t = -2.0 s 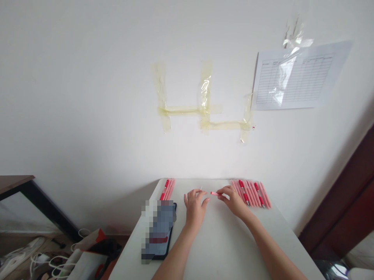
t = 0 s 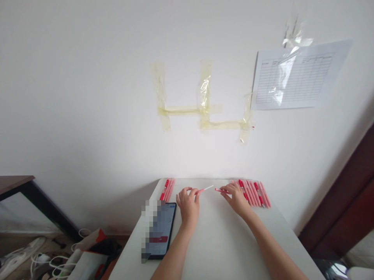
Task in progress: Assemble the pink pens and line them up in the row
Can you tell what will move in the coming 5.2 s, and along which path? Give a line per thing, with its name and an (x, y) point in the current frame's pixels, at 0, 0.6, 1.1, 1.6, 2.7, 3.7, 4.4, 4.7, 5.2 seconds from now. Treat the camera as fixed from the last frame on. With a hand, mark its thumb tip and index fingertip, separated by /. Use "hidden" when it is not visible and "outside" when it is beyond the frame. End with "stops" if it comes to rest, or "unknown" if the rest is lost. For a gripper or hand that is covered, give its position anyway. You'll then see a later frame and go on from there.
pink pen: (201, 191) (203, 193) (208, 195) (209, 197) stops
left hand: (197, 194)/(199, 192) (198, 197)/(200, 192) (203, 197)/(206, 196) (205, 198)/(208, 197) stops

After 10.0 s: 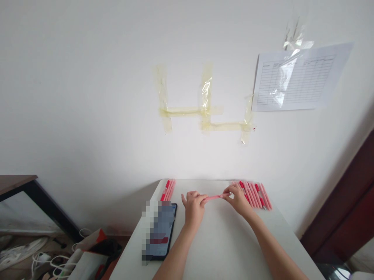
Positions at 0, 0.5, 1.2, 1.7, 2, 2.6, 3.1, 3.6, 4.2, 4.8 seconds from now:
pink pen: (215, 197) (228, 194) (239, 195) (238, 194) (238, 193) (238, 193) (238, 191) (256, 186) (252, 190) (253, 192)
left hand: (205, 200)/(209, 198) (209, 208)/(209, 195) stops
right hand: (221, 194)/(224, 196) (234, 184)/(233, 186) (246, 181)/(247, 189) (247, 182)/(248, 189) (248, 181)/(248, 188) (249, 179)/(246, 188) (241, 184)/(239, 179) (253, 180)/(254, 177) (255, 188)/(252, 183) (249, 186)/(247, 182)

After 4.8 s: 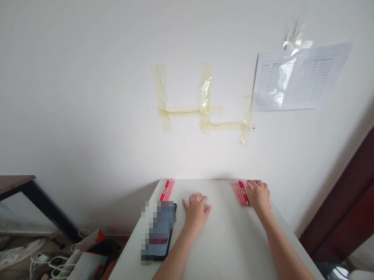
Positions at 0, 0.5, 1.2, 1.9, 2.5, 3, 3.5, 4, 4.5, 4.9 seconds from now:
red pen barrel: (165, 191) (165, 191) (165, 191) (166, 188) (166, 189) (201, 201) (205, 206) (203, 203) stops
red pen cap: hidden hidden hidden hidden (170, 180) (208, 193) (215, 201) (219, 198) stops
left hand: (208, 207)/(208, 199) (209, 207)/(208, 199) (208, 213)/(207, 207) (164, 191)/(162, 194) (167, 188)/(165, 192) (198, 201)/(199, 204) (204, 207)/(205, 208) (200, 206)/(202, 205) (198, 203)/(200, 203) (196, 201)/(200, 203)
right hand: (249, 186)/(246, 181) (221, 199)/(214, 193) (220, 199)/(214, 195) (220, 199)/(214, 196) (220, 199)/(214, 196) (220, 200)/(214, 194) (217, 202)/(214, 201) (220, 196)/(218, 199) stops

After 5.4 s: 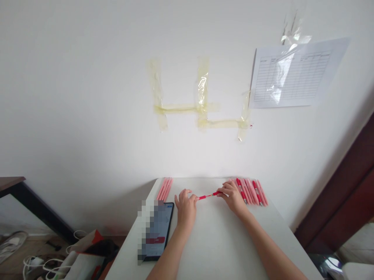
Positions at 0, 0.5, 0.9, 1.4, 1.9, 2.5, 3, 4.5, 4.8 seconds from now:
red pen barrel: (200, 198) (200, 199) (201, 199) (201, 198) (201, 198) (200, 197) (199, 196) (193, 196) (193, 196)
red pen cap: (216, 194) (217, 193) (218, 192) (218, 192) (218, 192) (219, 192) (220, 191) (224, 187) (223, 187)
left hand: (194, 199)/(198, 200) (195, 201)/(198, 200) (196, 202)/(199, 199) (197, 200)/(199, 197) (198, 201)/(199, 197) (195, 198)/(198, 200) (194, 198)/(197, 198) (190, 200)/(189, 199) (191, 201)/(189, 199)
right hand: (218, 193)/(215, 193) (218, 193)/(215, 193) (218, 192)/(216, 193) (219, 192)/(216, 192) (219, 192)/(216, 192) (219, 192)/(217, 191) (221, 191)/(219, 190) (225, 188)/(223, 187) (224, 188)/(223, 187)

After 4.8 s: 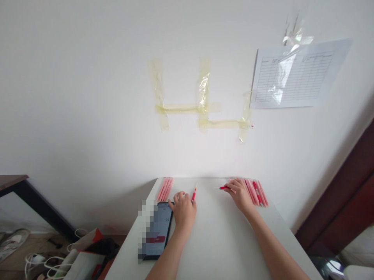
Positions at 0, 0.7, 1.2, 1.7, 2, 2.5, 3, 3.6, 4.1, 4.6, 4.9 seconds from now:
red pen cap: (224, 187) (218, 195) (216, 197) (215, 196) (215, 196) (217, 195) (220, 192) (220, 195) (220, 195) (222, 191) (221, 190)
thin red pen refill: hidden hidden hidden hidden (208, 204) (206, 203) (203, 201) stops
left hand: (191, 200)/(190, 199) (200, 202)/(200, 198) (204, 207)/(206, 206) (204, 207)/(207, 208) (205, 207)/(207, 207) (203, 206)/(205, 207) (199, 205)/(201, 205) (197, 204)/(200, 203) (198, 204)/(200, 203) (199, 205)/(202, 204) (201, 205)/(203, 204)
right hand: (225, 188)/(223, 187) (219, 194)/(217, 194) (216, 198)/(213, 195) (216, 196)/(215, 192) (216, 196)/(215, 193) (219, 194)/(218, 194) (222, 191)/(221, 191) (226, 194)/(220, 194) (218, 196)/(217, 197) (221, 194)/(219, 194) (220, 193)/(217, 191)

